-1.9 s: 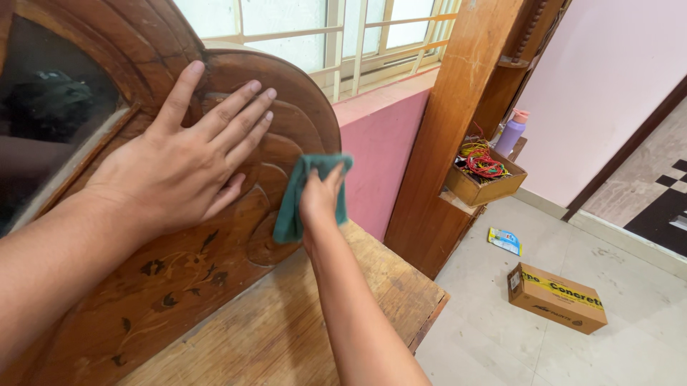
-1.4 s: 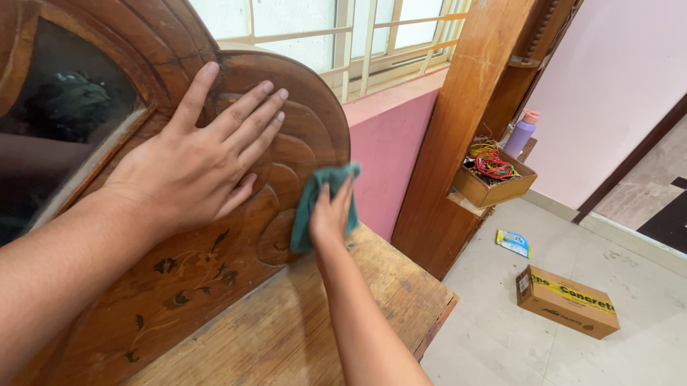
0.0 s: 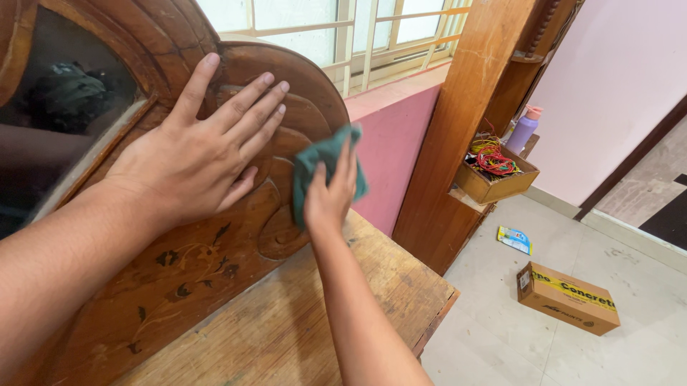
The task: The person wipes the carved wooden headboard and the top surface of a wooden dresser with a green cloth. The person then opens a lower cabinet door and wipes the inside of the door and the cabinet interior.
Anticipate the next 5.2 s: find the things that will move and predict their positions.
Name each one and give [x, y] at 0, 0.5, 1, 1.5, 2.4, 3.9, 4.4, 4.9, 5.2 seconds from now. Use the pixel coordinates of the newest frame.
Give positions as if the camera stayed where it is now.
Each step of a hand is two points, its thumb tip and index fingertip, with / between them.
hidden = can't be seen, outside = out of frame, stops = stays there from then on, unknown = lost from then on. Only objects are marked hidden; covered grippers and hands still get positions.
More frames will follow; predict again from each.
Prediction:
green cloth: [327, 174] [321, 157] [310, 226] [324, 206] [304, 232] [299, 210] [289, 224] [292, 221] [289, 156]
right hand: [321, 163]/[350, 131] [321, 146]/[348, 114] [322, 211]/[347, 197] [334, 193]/[358, 179] [308, 213]/[341, 201] [311, 191]/[336, 194] [307, 196]/[311, 216] [308, 197]/[330, 212] [250, 169]/[293, 138]

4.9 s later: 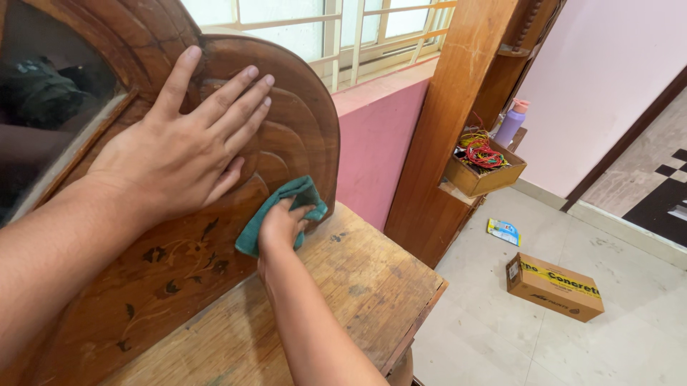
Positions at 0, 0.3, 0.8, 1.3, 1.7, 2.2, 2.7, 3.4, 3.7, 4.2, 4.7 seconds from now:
green cloth: [280, 214] [273, 147] [275, 169] [289, 188] [243, 183] [271, 177] [286, 175] [245, 188] [271, 179] [280, 204] [255, 203]
left hand: [243, 163]/[263, 97] [252, 164]/[270, 95] [256, 174]/[264, 95] [266, 186]/[270, 98] [266, 186]/[268, 97] [262, 188]/[269, 101] [268, 187]/[277, 101] [261, 188]/[267, 100] [266, 188]/[271, 106] [188, 228]/[220, 165] [181, 237]/[217, 176]
right hand: [296, 191]/[318, 205] [234, 161]/[278, 129] [258, 168]/[303, 162] [283, 171]/[322, 161] [190, 206]/[232, 160] [237, 184]/[288, 163] [267, 177]/[310, 160] [203, 209]/[246, 171] [237, 183]/[292, 167] [271, 189]/[308, 176] [239, 206]/[281, 182]

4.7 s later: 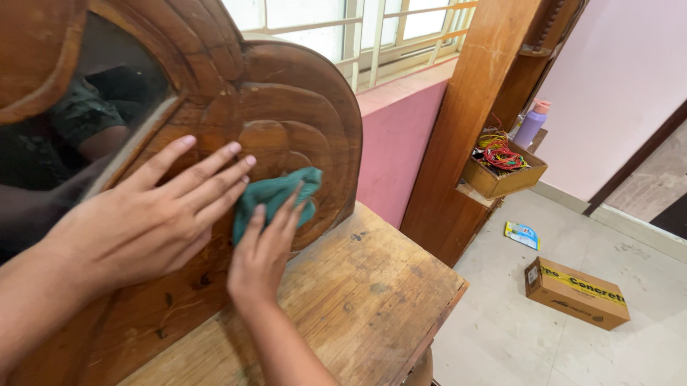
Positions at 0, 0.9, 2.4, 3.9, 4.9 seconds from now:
green cloth: [276, 204] [262, 212] [279, 209] [276, 211] [296, 221]
right hand: [261, 206]/[300, 184] [232, 214]/[275, 192] [272, 202]/[306, 197] [277, 202]/[305, 196] [295, 208]/[325, 202]

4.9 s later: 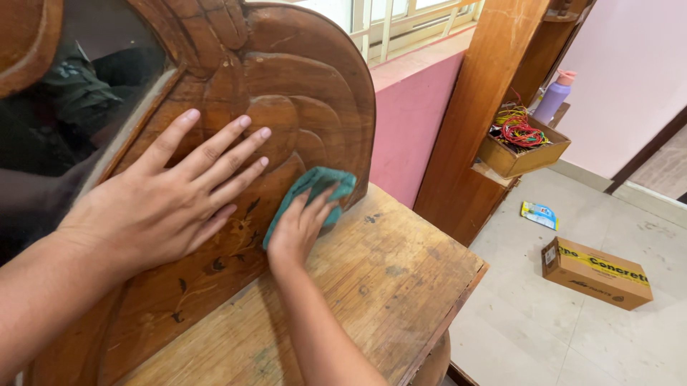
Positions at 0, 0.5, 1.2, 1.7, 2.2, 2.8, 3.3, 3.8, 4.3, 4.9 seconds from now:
green cloth: [309, 204] [275, 202] [214, 240] [262, 200] [284, 212] [245, 225] [220, 250] [244, 237] [258, 227] [208, 276]
left hand: [234, 221]/[265, 154] [230, 226]/[265, 160] [228, 227]/[266, 160] [228, 228]/[260, 168] [193, 242]/[239, 188] [193, 246]/[233, 190] [202, 242]/[234, 190] [202, 244]/[234, 190] [203, 241]/[234, 189] [195, 247]/[233, 188]
right hand: [309, 190]/[339, 183] [272, 184]/[310, 181] [157, 266]/[192, 207] [215, 226]/[253, 184] [267, 209]/[305, 180] [218, 241]/[261, 191] [183, 275]/[221, 218] [208, 256]/[254, 211] [235, 234]/[271, 191] [179, 292]/[225, 242]

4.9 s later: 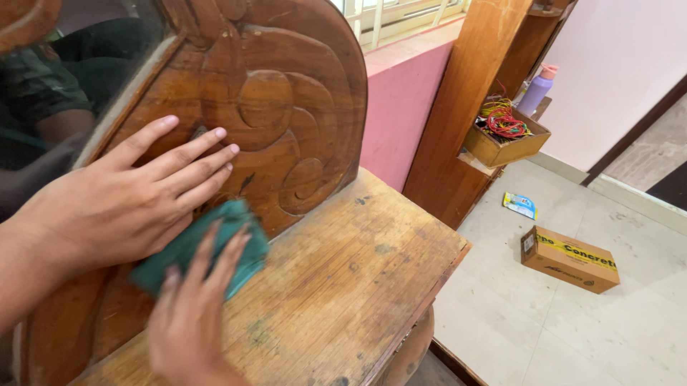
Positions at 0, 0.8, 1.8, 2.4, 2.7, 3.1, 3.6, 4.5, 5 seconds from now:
green cloth: [204, 252] [214, 255] [237, 250] [159, 298] [275, 227] [158, 303] [255, 244] [278, 209] [278, 223]
left hand: [195, 218]/[234, 161] [197, 226]/[234, 163] [201, 213]/[234, 156] [203, 221]/[234, 166] [200, 217]/[235, 164] [198, 221]/[232, 165] [203, 217]/[236, 163] [215, 251]/[248, 198] [199, 257]/[236, 203]
right hand: [175, 267]/[221, 219] [187, 253]/[238, 224] [223, 243]/[260, 233] [176, 269]/[226, 241] [264, 218]/[295, 204] [160, 295]/[211, 264] [242, 243]/[278, 229] [261, 216]/[294, 182] [266, 217]/[299, 191]

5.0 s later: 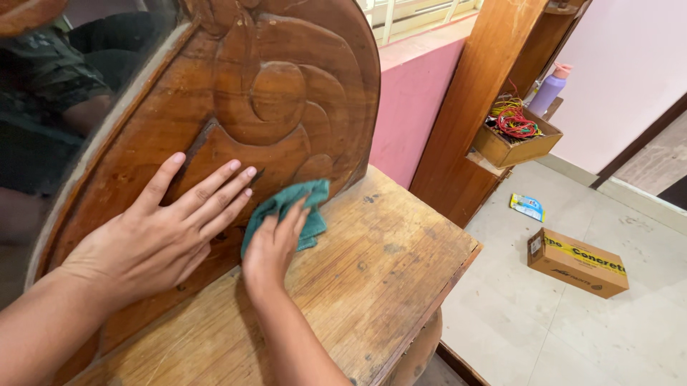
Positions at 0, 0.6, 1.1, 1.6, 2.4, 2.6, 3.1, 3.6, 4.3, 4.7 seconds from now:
green cloth: [286, 217] [273, 224] [300, 209] [277, 229] [327, 191] [283, 223] [335, 186] [297, 210] [339, 182] [287, 165]
right hand: [274, 210]/[307, 185] [267, 212]/[301, 200] [306, 191]/[334, 186] [279, 221]/[310, 210] [329, 174]/[354, 168] [275, 211]/[309, 202] [338, 164]/[362, 157] [291, 199]/[326, 188] [340, 163]/[366, 158] [258, 186]/[284, 140]

